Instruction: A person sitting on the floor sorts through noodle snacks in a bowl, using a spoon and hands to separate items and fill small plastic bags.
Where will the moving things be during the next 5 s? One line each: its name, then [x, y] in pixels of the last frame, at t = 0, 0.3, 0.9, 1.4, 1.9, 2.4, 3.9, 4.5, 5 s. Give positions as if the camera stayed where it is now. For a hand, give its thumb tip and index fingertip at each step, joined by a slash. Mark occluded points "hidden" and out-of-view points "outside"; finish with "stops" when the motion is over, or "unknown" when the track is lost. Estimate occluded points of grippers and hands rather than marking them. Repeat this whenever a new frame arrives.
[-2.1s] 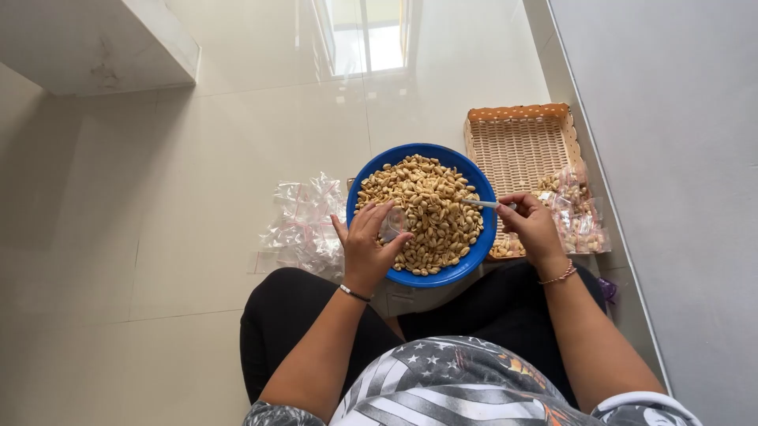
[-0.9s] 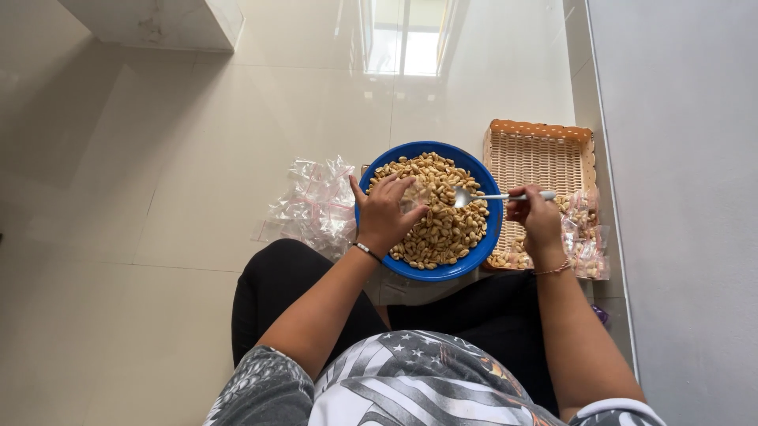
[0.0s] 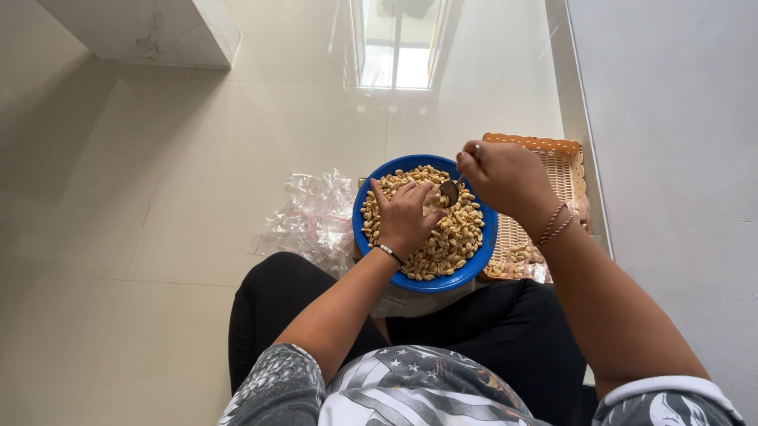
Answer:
metal spoon: [459, 176] [456, 178] [482, 200] [503, 190] [491, 163] [474, 161] [489, 193] [481, 165] [511, 171]
small clear plastic zip bag: [432, 200] [431, 202] [415, 194] [416, 188] [438, 186] [437, 186] [417, 187] [439, 182] [435, 178]
left hand: [444, 213]/[432, 185] [445, 214]/[432, 187] [432, 203]/[417, 179] [430, 198]/[414, 175] [447, 200]/[434, 174] [448, 200]/[434, 174] [432, 198]/[416, 174] [451, 193]/[437, 171] [446, 191]/[434, 166]
right hand: [463, 153]/[469, 166] [462, 153]/[468, 167] [499, 184]/[490, 194] [532, 171]/[514, 182] [520, 132]/[506, 152] [479, 134]/[484, 149] [514, 177]/[500, 185] [498, 147]/[496, 159] [540, 168]/[525, 176]

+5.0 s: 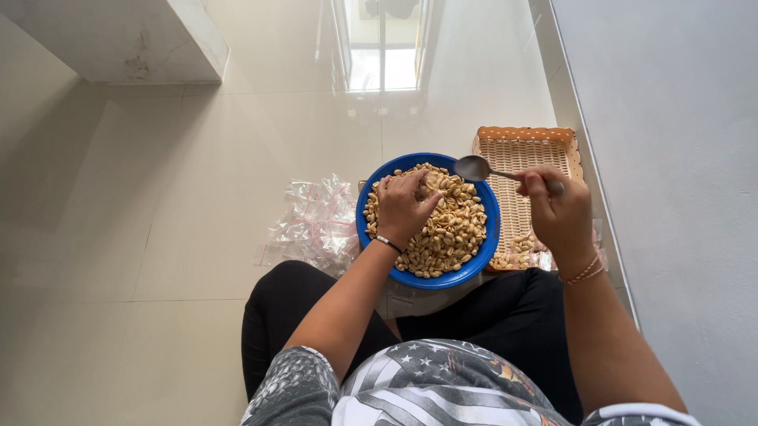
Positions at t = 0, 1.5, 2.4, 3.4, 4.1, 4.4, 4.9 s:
metal spoon: [502, 174] [482, 194] stops
small clear plastic zip bag: [429, 185] [430, 225] [424, 222] [425, 227] [425, 229] [426, 229] [432, 228]
left hand: [441, 196]/[426, 172] [432, 208]/[432, 205] [423, 213]/[417, 200] [422, 210]/[419, 207] [423, 214]/[424, 211] [425, 217]/[425, 215] [438, 214]/[437, 213]
right hand: [531, 170]/[517, 179] [436, 220]/[439, 217] [436, 216]/[434, 219] [438, 213]/[435, 220] [435, 221]/[435, 219] [436, 218]/[435, 220] [436, 215]/[436, 218]

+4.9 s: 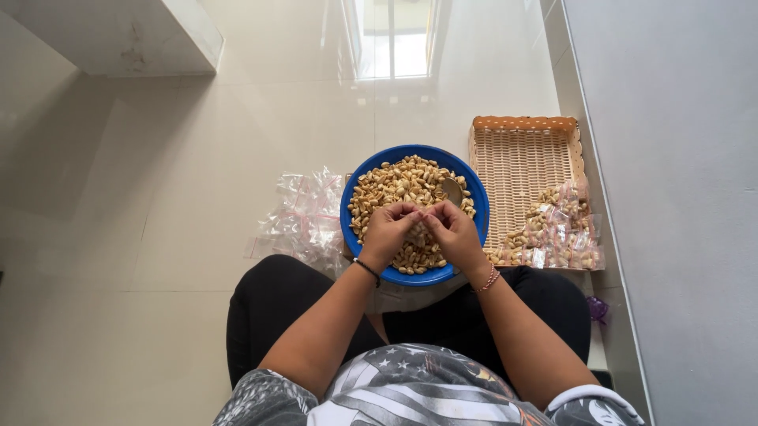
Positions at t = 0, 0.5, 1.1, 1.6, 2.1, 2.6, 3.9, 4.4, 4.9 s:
small clear plastic zip bag: [419, 230] [425, 212] [437, 187] [431, 178] [431, 187] [432, 188] [430, 198] [430, 214] [434, 220]
left hand: [426, 215]/[425, 214] [441, 218]/[432, 185] [439, 196]/[435, 183] [438, 189]/[435, 182] [443, 199]/[431, 200] [443, 208]/[433, 191] [438, 213]/[431, 203] [437, 231]/[433, 211] [438, 234]/[437, 227]
right hand: [424, 216]/[424, 219] [421, 206]/[431, 213] [439, 202]/[445, 197] [431, 208]/[446, 193] [436, 211]/[438, 201] [429, 210]/[437, 207] [431, 215]/[439, 210] [442, 212]/[443, 211] [439, 217]/[437, 217]

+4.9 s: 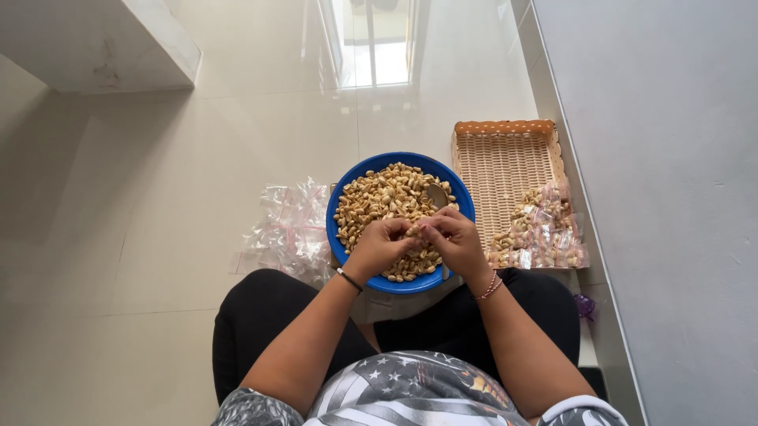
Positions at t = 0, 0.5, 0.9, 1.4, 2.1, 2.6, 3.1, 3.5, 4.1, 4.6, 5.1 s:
small clear plastic zip bag: [416, 231] [491, 191] [534, 183] [514, 194] [517, 216] [509, 214] stops
small clear plastic zip bag: hidden hidden hidden hidden hidden hidden hidden [301, 227] [298, 198] [380, 213] [377, 202]
left hand: [420, 244]/[419, 237] [389, 224]/[385, 200] [342, 213]/[345, 201] [333, 215]/[337, 204] [326, 212]/[330, 205] [323, 215]/[325, 209] [316, 246]/[301, 224] [302, 232]/[302, 228] [306, 206]/[287, 170] [373, 224]/[379, 179] [381, 217]/[379, 218]
right hand: [420, 228]/[418, 228] [506, 186]/[501, 189] [546, 183]/[550, 188] [523, 201]/[525, 206] [525, 218]/[527, 213] [490, 244]/[490, 237] [483, 234]/[490, 234] [485, 231]/[490, 230] [489, 188]/[491, 183] [396, 213]/[390, 212] [386, 219]/[384, 215]

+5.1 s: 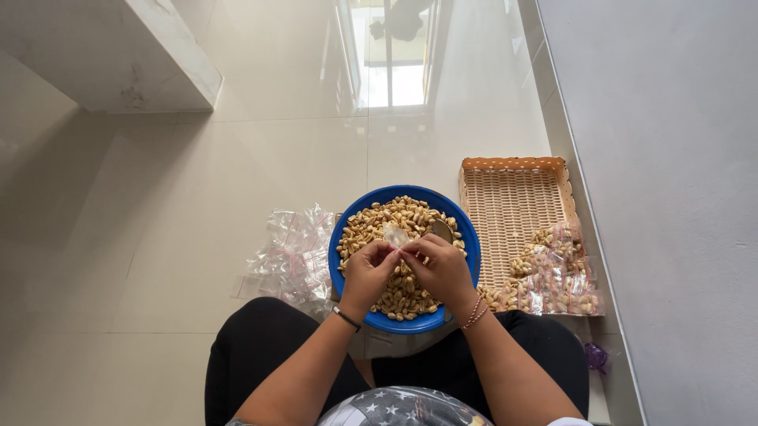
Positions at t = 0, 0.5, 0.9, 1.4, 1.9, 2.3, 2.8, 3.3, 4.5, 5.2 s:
metal spoon: [443, 239] [443, 239] [443, 239] [443, 239] [443, 239] [443, 239] [443, 239] [443, 239] [439, 270] [462, 239]
small clear plastic zip bag: [397, 238] [393, 250] [391, 256] [395, 259] [398, 262] [393, 261] [388, 267] [372, 252] stops
left hand: [399, 253]/[397, 253] [387, 262]/[390, 267] [388, 260]/[384, 267] [401, 268]/[402, 238] [403, 267]/[405, 237] [400, 270]/[401, 243] [399, 268]/[401, 251] [389, 265]/[378, 235] [386, 265]/[375, 236] [390, 269]/[380, 237]
right hand: [405, 256]/[403, 252] [403, 254]/[403, 254] [405, 262]/[393, 261] [405, 261]/[399, 252] [409, 259]/[397, 255] [410, 262]/[397, 262] [400, 269]/[397, 265] [438, 339]/[434, 304] [437, 320]/[437, 305] [485, 209]/[482, 227]

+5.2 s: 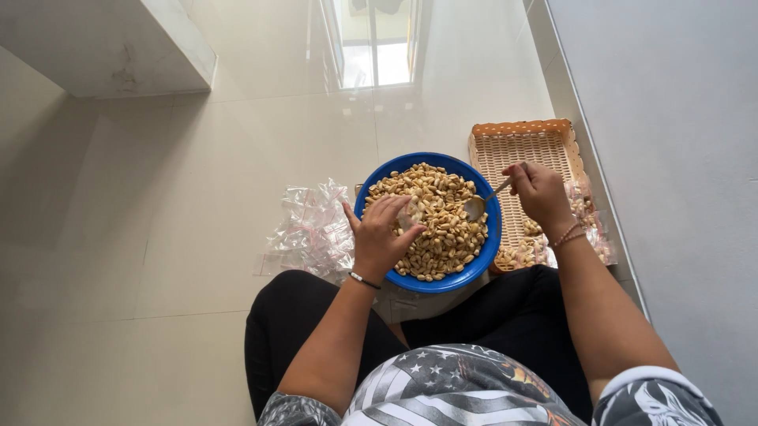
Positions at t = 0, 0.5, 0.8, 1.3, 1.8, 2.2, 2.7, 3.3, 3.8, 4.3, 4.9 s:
metal spoon: [491, 195] [492, 198] [507, 186] [509, 158] [486, 157] [479, 158] [492, 151] [502, 187] [498, 148] [470, 159] [470, 164]
small clear plastic zip bag: [409, 215] [413, 219] [418, 211] [432, 203] [439, 198] [440, 196] [430, 195] stops
left hand: [424, 229]/[412, 198] [428, 227]/[417, 201] [429, 220]/[420, 197] [442, 208]/[429, 189] [446, 204]/[433, 184] [444, 203]/[432, 184] [438, 203]/[425, 184] [431, 202]/[415, 183] [434, 203]/[418, 188] [427, 202]/[422, 189] [437, 204]/[427, 190]
right hand: [512, 164]/[509, 183] [522, 173]/[506, 186] [540, 157]/[522, 172] [552, 115]/[533, 135] [510, 114]/[502, 139] [493, 113]/[495, 137] [513, 110]/[516, 132] [533, 158]/[515, 174] [535, 102]/[522, 127] [495, 116]/[490, 137] [504, 147]/[502, 156]

